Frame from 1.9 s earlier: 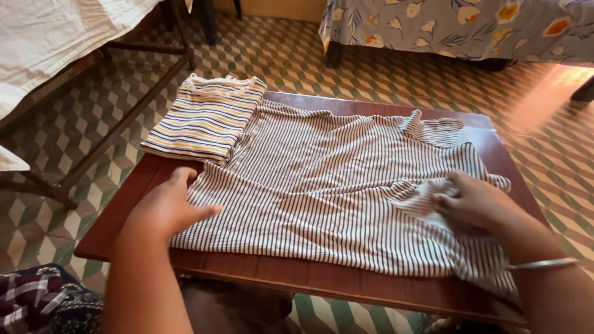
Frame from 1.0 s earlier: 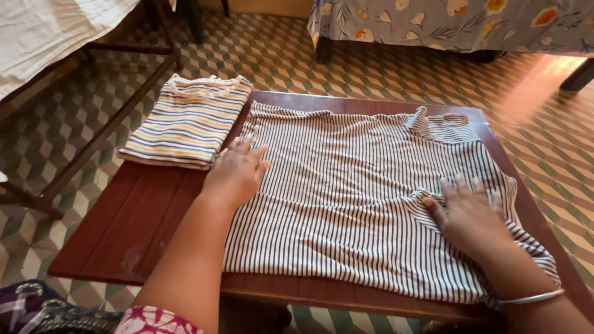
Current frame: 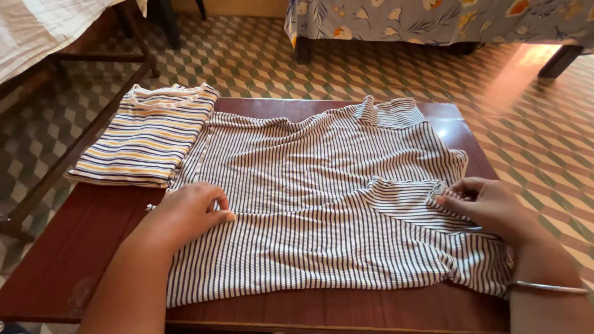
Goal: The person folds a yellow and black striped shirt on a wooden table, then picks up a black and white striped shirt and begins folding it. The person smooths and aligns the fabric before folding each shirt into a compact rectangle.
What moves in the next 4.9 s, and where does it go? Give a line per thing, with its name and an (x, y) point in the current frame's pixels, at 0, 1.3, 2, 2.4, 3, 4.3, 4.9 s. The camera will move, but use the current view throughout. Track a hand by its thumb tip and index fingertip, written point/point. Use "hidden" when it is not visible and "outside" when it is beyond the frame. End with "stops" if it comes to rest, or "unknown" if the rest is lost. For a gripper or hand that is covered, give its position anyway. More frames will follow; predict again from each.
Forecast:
black and white striped shirt: (316, 199) (324, 195) (320, 185) (319, 189) (319, 192) (313, 190) (312, 194)
left hand: (235, 218)/(220, 209) (224, 202)/(195, 179) (194, 168)/(179, 168) (204, 213)/(154, 178) (172, 249)/(147, 223) (261, 272)/(265, 260) (261, 226)/(248, 211)
right hand: (443, 198)/(451, 199) (375, 196)/(382, 183) (398, 176)/(405, 174) (386, 187)/(395, 167) (389, 186)/(388, 172) (435, 268)/(421, 246) (404, 236)/(411, 223)

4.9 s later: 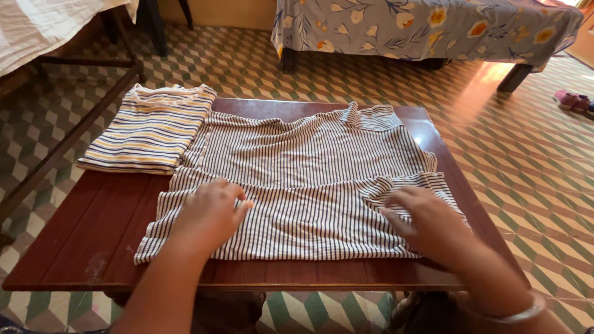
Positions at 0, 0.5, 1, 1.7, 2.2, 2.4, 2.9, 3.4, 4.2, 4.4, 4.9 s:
black and white striped shirt: (302, 184) (303, 187) (302, 186) (313, 186) (314, 188) (315, 188) (320, 190) (324, 193) (322, 195) (320, 196) (328, 199)
left hand: (256, 212)/(243, 200) (265, 225)/(237, 185) (256, 218)/(224, 183) (275, 225)/(250, 188) (268, 221)/(246, 187) (258, 221)/(237, 186) (257, 218)/(233, 183) (264, 209)/(236, 178) (260, 167)/(241, 150) (256, 148)/(247, 137) (269, 143)/(265, 137)
right hand: (381, 219)/(388, 209) (348, 221)/(359, 188) (354, 216)/(371, 184) (369, 208)/(391, 179) (371, 208)/(394, 180) (370, 210)/(394, 184) (378, 212)/(412, 188) (342, 201)/(370, 172) (333, 178)/(359, 156) (334, 179)/(359, 158) (337, 184)/(361, 160)

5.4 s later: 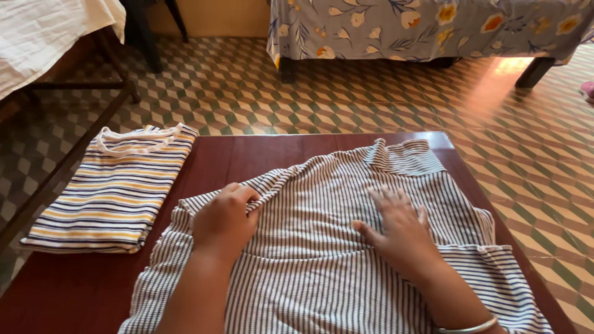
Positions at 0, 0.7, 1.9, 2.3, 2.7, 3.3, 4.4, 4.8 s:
black and white striped shirt: (325, 250) (319, 251) (330, 273) (331, 274) (327, 262) (313, 241) stops
left hand: (259, 206)/(253, 196) (247, 197)/(249, 180) (165, 241)/(185, 232) (167, 232)/(187, 218) (176, 208)/(181, 197) (203, 255)/(194, 230) outside (211, 330)/(201, 322)
right hand: (355, 223)/(372, 187) (370, 175)/(381, 144) (443, 223)/(441, 198) (439, 246)/(423, 213) (455, 183)/(448, 173) (389, 237)/(390, 211) (427, 327)/(401, 297) (446, 333)/(429, 295)

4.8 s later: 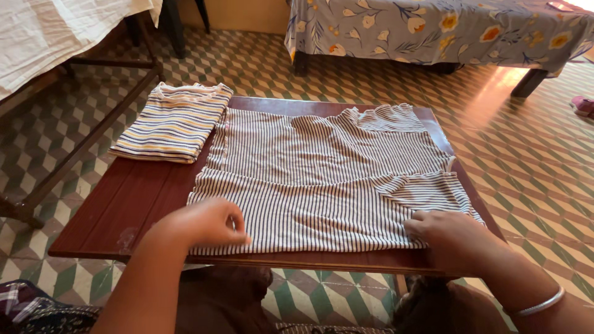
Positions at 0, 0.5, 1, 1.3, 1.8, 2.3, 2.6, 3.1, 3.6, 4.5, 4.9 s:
black and white striped shirt: (325, 183) (325, 184) (325, 183) (327, 185) (330, 175) (322, 160) (328, 170) (332, 175) (329, 178) (326, 166) (326, 164)
left hand: (243, 236)/(235, 233) (253, 199)/(234, 171) (249, 192)/(230, 168) (266, 163)/(244, 144) (271, 154)/(250, 133) (257, 188)/(231, 163) (255, 201)/(226, 170) (267, 180)/(238, 158) (272, 161)/(251, 137) (274, 143)/(260, 123) (255, 155)/(252, 148)
right hand: (420, 255)/(410, 230) (396, 218)/(406, 211) (351, 219)/(362, 187) (348, 223)/(358, 186) (342, 214)/(355, 180) (342, 195)/(352, 161) (347, 209)/(359, 175) (353, 219)/(364, 181) (356, 186)/(367, 165) (329, 148)/(344, 131) (340, 167)/(350, 148)

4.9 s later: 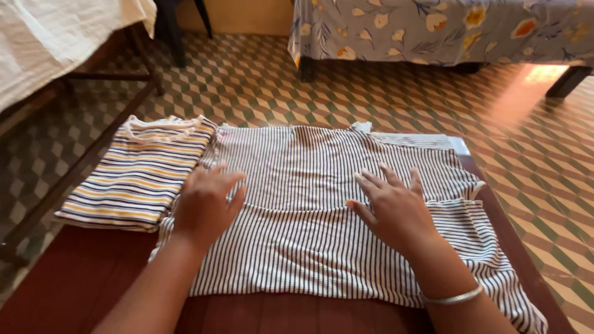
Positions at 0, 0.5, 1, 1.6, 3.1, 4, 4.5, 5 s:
black and white striped shirt: (334, 206) (334, 206) (330, 205) (323, 207) (323, 199) (330, 198) (325, 202) (332, 201)
left hand: (245, 192)/(242, 182) (293, 294)/(283, 273) (305, 286)/(295, 285) (309, 287)/(302, 275) (312, 286)/(300, 270) (227, 208)/(223, 189) (240, 202)/(239, 187) (230, 196)/(226, 180)
right hand: (349, 205)/(361, 178) (376, 221)/(385, 213) (393, 222)/(407, 221) (409, 238)/(419, 226) (506, 215)/(520, 206) (462, 211)/(510, 177) (416, 197)/(418, 186) (399, 200)/(425, 171)

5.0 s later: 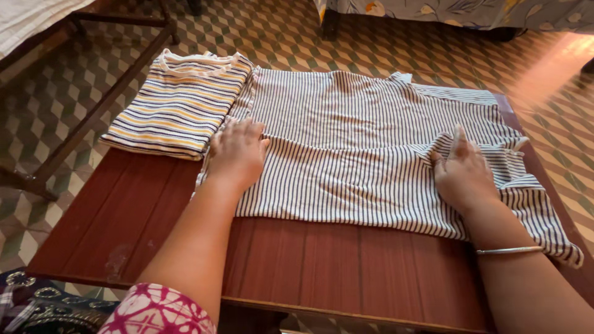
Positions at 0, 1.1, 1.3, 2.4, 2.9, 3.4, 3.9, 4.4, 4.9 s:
black and white striped shirt: (367, 153) (361, 155) (362, 154) (368, 171) (368, 184) (360, 186) (360, 188) (356, 193) (374, 197)
left hand: (267, 142)/(261, 127) (298, 183)/(260, 146) (284, 188)/(248, 150) (311, 215)/(277, 167) (288, 214)/(247, 183) (312, 189)/(288, 154) (310, 160)/(291, 132) (390, 124)/(375, 106) (425, 126)/(438, 118)
right hand: (434, 155)/(462, 127) (410, 187)/(442, 157) (416, 187)/(452, 159) (424, 210)/(461, 181) (414, 233)/(453, 197) (391, 189)/(418, 157) (415, 177)/(440, 155) (417, 183)/(443, 159) (433, 182)/(463, 150)

